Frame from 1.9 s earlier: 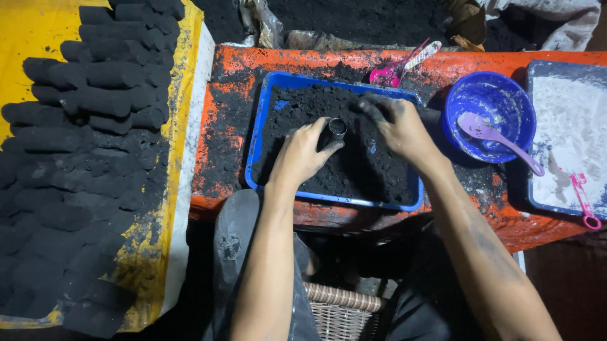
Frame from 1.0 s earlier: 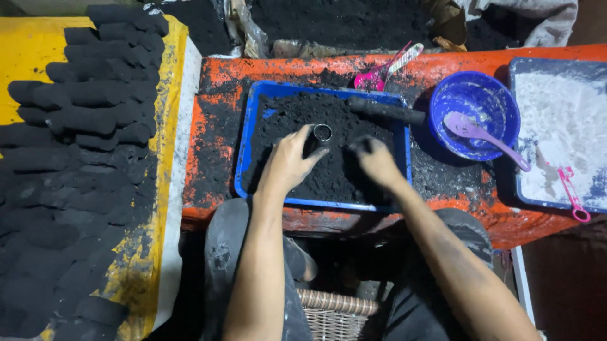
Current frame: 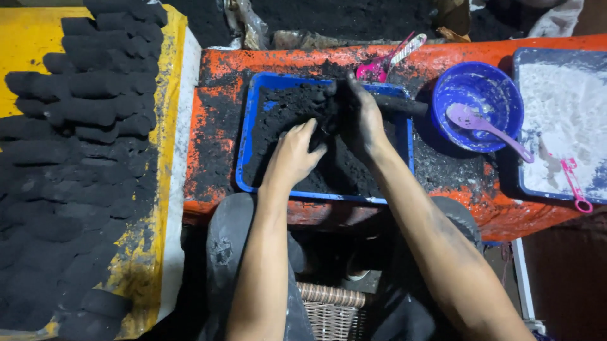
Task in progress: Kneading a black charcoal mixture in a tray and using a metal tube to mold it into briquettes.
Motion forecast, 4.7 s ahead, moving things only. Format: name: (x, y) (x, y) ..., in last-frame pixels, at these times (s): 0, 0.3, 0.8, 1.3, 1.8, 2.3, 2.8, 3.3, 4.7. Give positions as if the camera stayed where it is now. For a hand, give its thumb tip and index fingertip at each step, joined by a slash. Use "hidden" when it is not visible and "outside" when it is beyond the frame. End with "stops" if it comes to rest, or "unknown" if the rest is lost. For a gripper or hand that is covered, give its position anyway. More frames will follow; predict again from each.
metal tube mold: (322, 133) (321, 133) (323, 134) (321, 133) (320, 136) (323, 142) (329, 137) (325, 126) (297, 131)
black plunger rod: (393, 104) (393, 104) (393, 104) (393, 104) (393, 104) (393, 104) (393, 104) (396, 107) (422, 100)
left hand: (325, 147)/(317, 122) (322, 150)/(314, 121) (327, 149)/(318, 123) (324, 149)/(319, 121) (314, 153)/(315, 123) (324, 156)/(324, 128) (334, 153)/(334, 133) (329, 141)/(329, 124) (286, 120)/(298, 117)
right hand: (343, 72)/(327, 84) (325, 99)/(326, 93) (348, 128)/(349, 108) (346, 163)/(336, 134) (340, 148)/(338, 129) (346, 154)/(342, 142) (405, 128)/(394, 116) (409, 128)/(405, 118) (426, 77)/(431, 73)

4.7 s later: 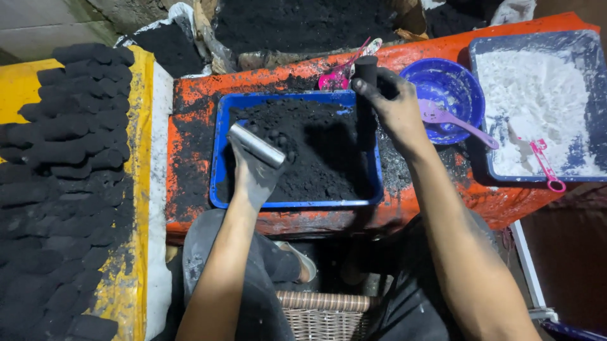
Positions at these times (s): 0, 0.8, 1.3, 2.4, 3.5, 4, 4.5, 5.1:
metal tube mold: (257, 145) (267, 143) (272, 142) (282, 154) (325, 130) (332, 122) (327, 138) (310, 127)
black plunger rod: (366, 102) (304, 136) (312, 131) (313, 171) (347, 142) (361, 133) (346, 144) (331, 142)
left hand: (243, 137)/(258, 132) (256, 137)/(276, 138) (262, 135)/(281, 139) (290, 155)/(289, 141) (273, 180)/(274, 156) (271, 136)/(271, 137) (288, 144)/(268, 119) (285, 137)/(285, 133)
right hand: (351, 82)/(359, 78) (281, 162)/(287, 128) (294, 146)/(294, 132) (320, 188)/(320, 175) (336, 159)/(338, 153) (346, 151)/(349, 145) (339, 162)/(341, 156) (315, 153)/(313, 142)

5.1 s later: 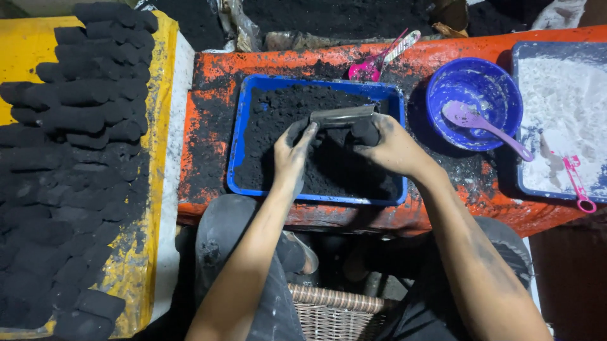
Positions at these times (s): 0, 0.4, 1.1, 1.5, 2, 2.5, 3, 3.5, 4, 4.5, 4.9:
metal tube mold: (343, 117) (350, 106) (331, 135) (335, 137) (336, 137) (334, 141) (331, 138) (321, 143) (322, 142) stops
black plunger rod: (364, 135) (373, 117) (348, 146) (341, 152) (342, 159) (380, 120) (384, 110) stops
left hand: (314, 124)/(313, 120) (301, 128)/(301, 114) (301, 122)/(303, 113) (324, 131)/(322, 116) (330, 135)/(329, 126) (336, 152)/(332, 128) (334, 160)/(337, 136) (329, 161)/(325, 149) (316, 114)/(313, 114) (334, 162)/(325, 120) (335, 150)/(330, 122)
right hand: (349, 146)/(348, 133) (356, 135)/(355, 114) (343, 163)/(336, 121) (341, 169)/(338, 119) (338, 171)/(346, 126) (362, 133)/(378, 96) (348, 151)/(341, 117) (333, 153)/(332, 117) (339, 157)/(333, 120) (345, 163)/(330, 128) (346, 168)/(331, 141)

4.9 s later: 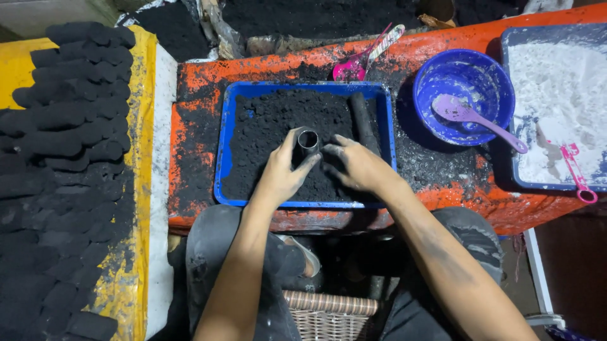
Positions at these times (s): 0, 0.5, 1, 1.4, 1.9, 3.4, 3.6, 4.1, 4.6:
metal tube mold: (306, 147) (311, 145) (315, 144) (318, 139) (307, 141) (320, 147) (319, 145) stops
left hand: (319, 159)/(311, 131) (321, 156)/(312, 129) (326, 154)/(316, 127) (324, 150)/(314, 125) (315, 155)/(303, 131) (323, 162)/(313, 133) (323, 161)/(312, 133) (313, 166)/(304, 134) (309, 168)/(308, 145)
right hand: (336, 174)/(318, 147) (337, 154)/(336, 140) (344, 84)/(347, 105) (341, 78)/(312, 98) (321, 123)/(319, 112) (359, 82)/(358, 109) (353, 83)/(337, 96) (316, 101)/(308, 114) (317, 154)/(319, 151)

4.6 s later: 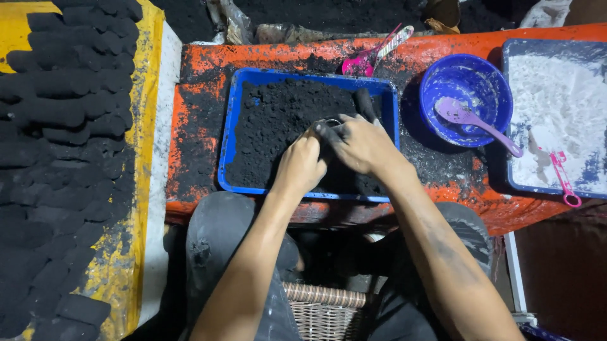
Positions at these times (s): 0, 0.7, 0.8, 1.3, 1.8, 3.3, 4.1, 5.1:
metal tube mold: (328, 133) (326, 136) (326, 138) (324, 139) (317, 146) (319, 149) (308, 151) (310, 144)
black plunger rod: (367, 110) (367, 110) (372, 121) (370, 128) (290, 150) (269, 132) (289, 134) (379, 205)
left hand: (319, 158)/(319, 135) (332, 151)/(319, 124) (332, 151)/(321, 124) (331, 152)/(319, 128) (318, 164)/(316, 132) (319, 164)/(317, 137) (323, 163)/(316, 142) (284, 120)/(279, 114)
right hand: (330, 143)/(331, 141) (379, 138)/(383, 114) (373, 145)/(383, 119) (399, 130)/(395, 94) (360, 131)/(359, 115) (340, 134)/(348, 131) (313, 129)/(322, 117) (349, 207)/(361, 190)

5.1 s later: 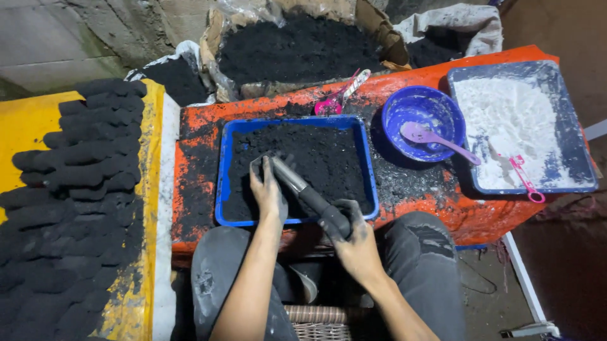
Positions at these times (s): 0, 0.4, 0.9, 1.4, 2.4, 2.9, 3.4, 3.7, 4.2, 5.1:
metal tube mold: (287, 175) (289, 168) (286, 171) (294, 170) (295, 171) (294, 168) (323, 156) (309, 172) (279, 165) (301, 182)
black plunger rod: (324, 210) (327, 202) (326, 201) (330, 199) (330, 204) (330, 200) (363, 184) (346, 182) (281, 136) (337, 214)
left hand: (265, 159)/(261, 154) (271, 147)/(278, 145) (274, 149)/(273, 151) (282, 155)/(273, 150) (278, 155)/(272, 154) (271, 154)/(268, 154) (290, 183)/(283, 167) (285, 167)/(283, 154) (276, 166)/(279, 154) (284, 160)/(282, 157)
right hand: (324, 223)/(333, 208) (336, 206)/(334, 208) (336, 204)/(334, 205) (346, 199)/(342, 200) (344, 205)/(340, 209) (343, 204)/(341, 208) (379, 187)/(374, 186) (350, 183)/(357, 175) (285, 148)/(292, 138) (348, 220)/(344, 218)

